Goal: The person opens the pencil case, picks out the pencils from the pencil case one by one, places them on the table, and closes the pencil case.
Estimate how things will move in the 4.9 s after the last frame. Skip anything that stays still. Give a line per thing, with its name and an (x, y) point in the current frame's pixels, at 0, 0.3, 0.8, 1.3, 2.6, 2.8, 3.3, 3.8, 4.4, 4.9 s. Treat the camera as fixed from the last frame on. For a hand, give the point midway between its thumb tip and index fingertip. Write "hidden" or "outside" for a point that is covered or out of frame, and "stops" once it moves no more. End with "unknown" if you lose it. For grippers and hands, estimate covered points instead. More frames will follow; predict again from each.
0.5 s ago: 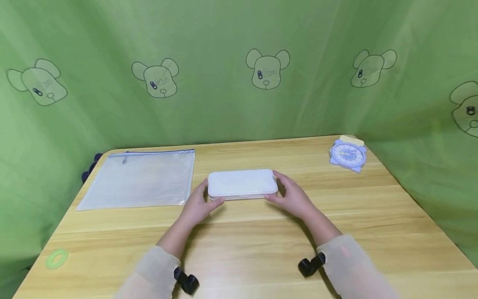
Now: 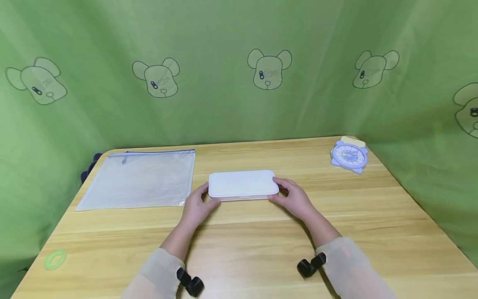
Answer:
right hand: (282, 187) (283, 186) (283, 183) (285, 172) (285, 151) (286, 151) (289, 153) (268, 178) (267, 181) (271, 178)

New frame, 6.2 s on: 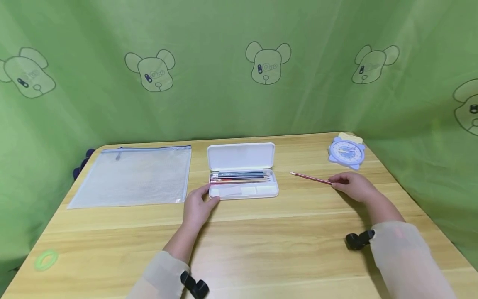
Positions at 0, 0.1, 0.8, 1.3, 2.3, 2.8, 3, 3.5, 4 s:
teal striped pencil: hidden hidden hidden (242, 174) (242, 174) (267, 170) (286, 173) (319, 181) (322, 186)
right hand: (339, 181) (339, 179) (279, 170) (260, 175) (259, 176) (285, 173) (303, 175) (334, 184) (336, 188)

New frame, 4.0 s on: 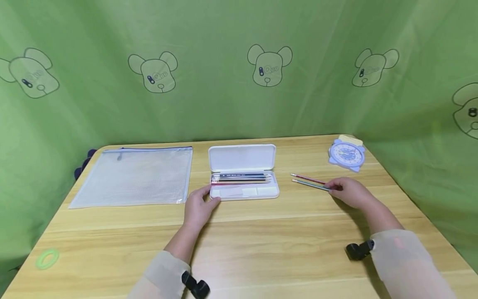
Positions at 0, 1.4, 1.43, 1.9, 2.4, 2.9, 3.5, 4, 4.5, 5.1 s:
dark blue striped pencil: hidden (243, 178) (243, 178) (243, 178) (243, 179) (253, 173) (282, 167) (319, 177) (327, 190) (325, 195)
right hand: (337, 190) (276, 175) (275, 175) (268, 178) (267, 178) (279, 172) (308, 169) (343, 181) (351, 193) (348, 198)

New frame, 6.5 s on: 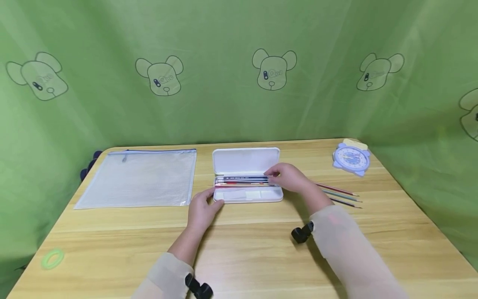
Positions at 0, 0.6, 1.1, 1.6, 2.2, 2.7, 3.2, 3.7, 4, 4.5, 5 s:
dark navy pencil: (246, 178) (247, 178) (247, 178) (249, 175) (275, 176) (313, 189) (329, 200) (331, 205) stops
right hand: (278, 177) (275, 179) (275, 179) (281, 175) (306, 179) (341, 194) (357, 205) (360, 210) (359, 209) (333, 190) (295, 178)

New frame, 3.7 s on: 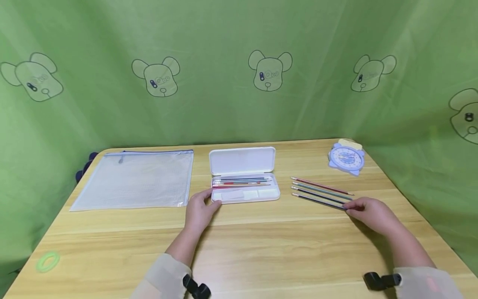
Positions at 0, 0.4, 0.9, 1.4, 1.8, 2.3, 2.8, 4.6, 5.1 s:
blue-gray striped pencil: (243, 179) (243, 179) (243, 179) (243, 179) (243, 179) (244, 179) (244, 180) (303, 184) (324, 199)
right hand: (355, 209) (354, 208) (329, 189) (291, 178) (275, 178) (271, 179) (271, 179) (331, 189) (351, 206)

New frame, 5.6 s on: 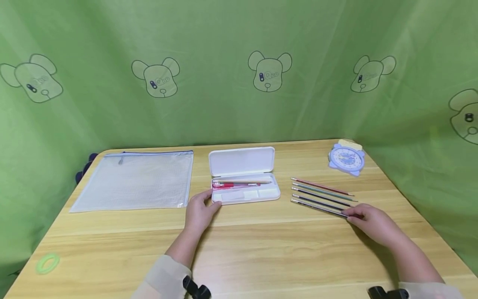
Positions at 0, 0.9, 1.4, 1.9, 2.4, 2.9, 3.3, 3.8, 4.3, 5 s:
tan wooden pencil: (243, 182) (243, 182) (243, 182) (243, 182) (243, 182) (243, 181) (246, 178) (269, 180) (295, 189) (323, 209)
right hand: (356, 215) (337, 196) (302, 181) (275, 177) (266, 180) (266, 181) (272, 178) (293, 181) (320, 192) (345, 213)

